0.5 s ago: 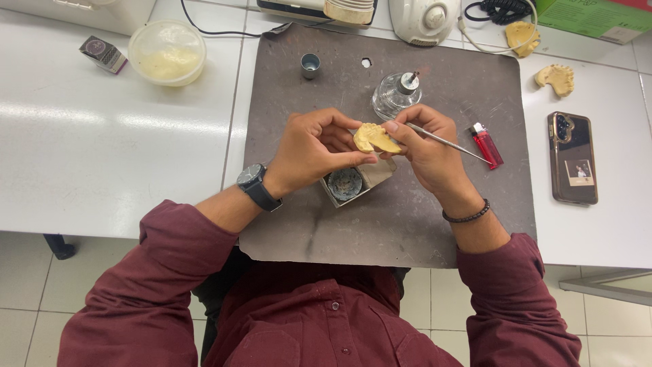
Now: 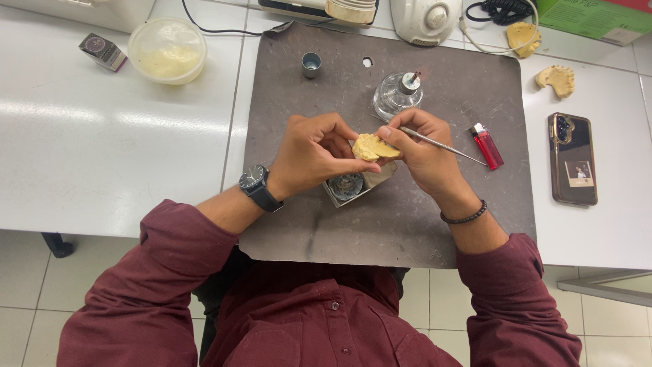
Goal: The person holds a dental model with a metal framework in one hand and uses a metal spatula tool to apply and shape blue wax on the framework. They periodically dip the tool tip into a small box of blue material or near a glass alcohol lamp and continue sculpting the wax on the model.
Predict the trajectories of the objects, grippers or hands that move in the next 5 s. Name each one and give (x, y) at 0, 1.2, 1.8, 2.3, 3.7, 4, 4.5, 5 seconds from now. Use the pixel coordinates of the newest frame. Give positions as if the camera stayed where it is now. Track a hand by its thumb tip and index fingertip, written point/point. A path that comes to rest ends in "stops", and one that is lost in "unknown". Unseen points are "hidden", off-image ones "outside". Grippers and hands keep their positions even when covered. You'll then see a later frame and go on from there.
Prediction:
yellow dental model with blue wax: (374, 148) (350, 129) (352, 128) (354, 133) (358, 134) (353, 125) stops
metal wax spatula: (440, 145) (425, 158) (427, 160) (423, 163) (432, 154) (457, 159) (458, 127) (448, 116)
left hand: (371, 167)/(354, 145) (352, 127)/(344, 124) (355, 128)/(348, 114) (352, 127)/(362, 106) (353, 142)/(347, 129) (351, 132)/(353, 112) stops
right hand: (385, 130)/(386, 130) (375, 145)/(390, 128) (378, 144)/(393, 128) (374, 152)/(389, 137) (386, 134)/(402, 125) (437, 113)/(408, 117) (428, 96)/(445, 102) (428, 97)/(436, 94)

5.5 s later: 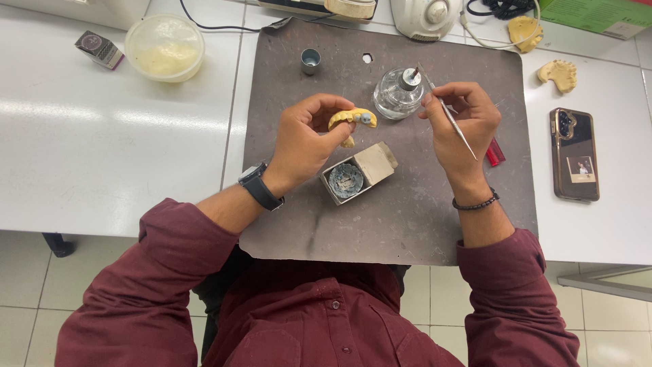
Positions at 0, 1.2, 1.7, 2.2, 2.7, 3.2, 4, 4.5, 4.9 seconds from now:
yellow dental model with blue wax: (351, 118) (339, 103) (337, 103) (338, 102) (337, 102) (338, 102) (356, 123) stops
metal wax spatula: (447, 112) (409, 178) (440, 162) (460, 112) (417, 173) (404, 184) (441, 160) (435, 162) (435, 163)
left hand: (353, 125)/(354, 108) (340, 109)/(338, 93) (339, 110)/(336, 94) (339, 109)/(336, 92) (338, 109)/(336, 93) (339, 109)/(337, 92) (355, 128)/(356, 113) (356, 133)/(357, 117) (357, 133)/(357, 117)
right hand: (427, 96)/(435, 92) (367, 177)/(382, 175) (388, 152)/(402, 151) (433, 89)/(446, 90) (376, 172)/(386, 168) (363, 181)/(380, 175) (395, 139)/(407, 134) (394, 138)/(407, 140) (394, 139)/(406, 141)

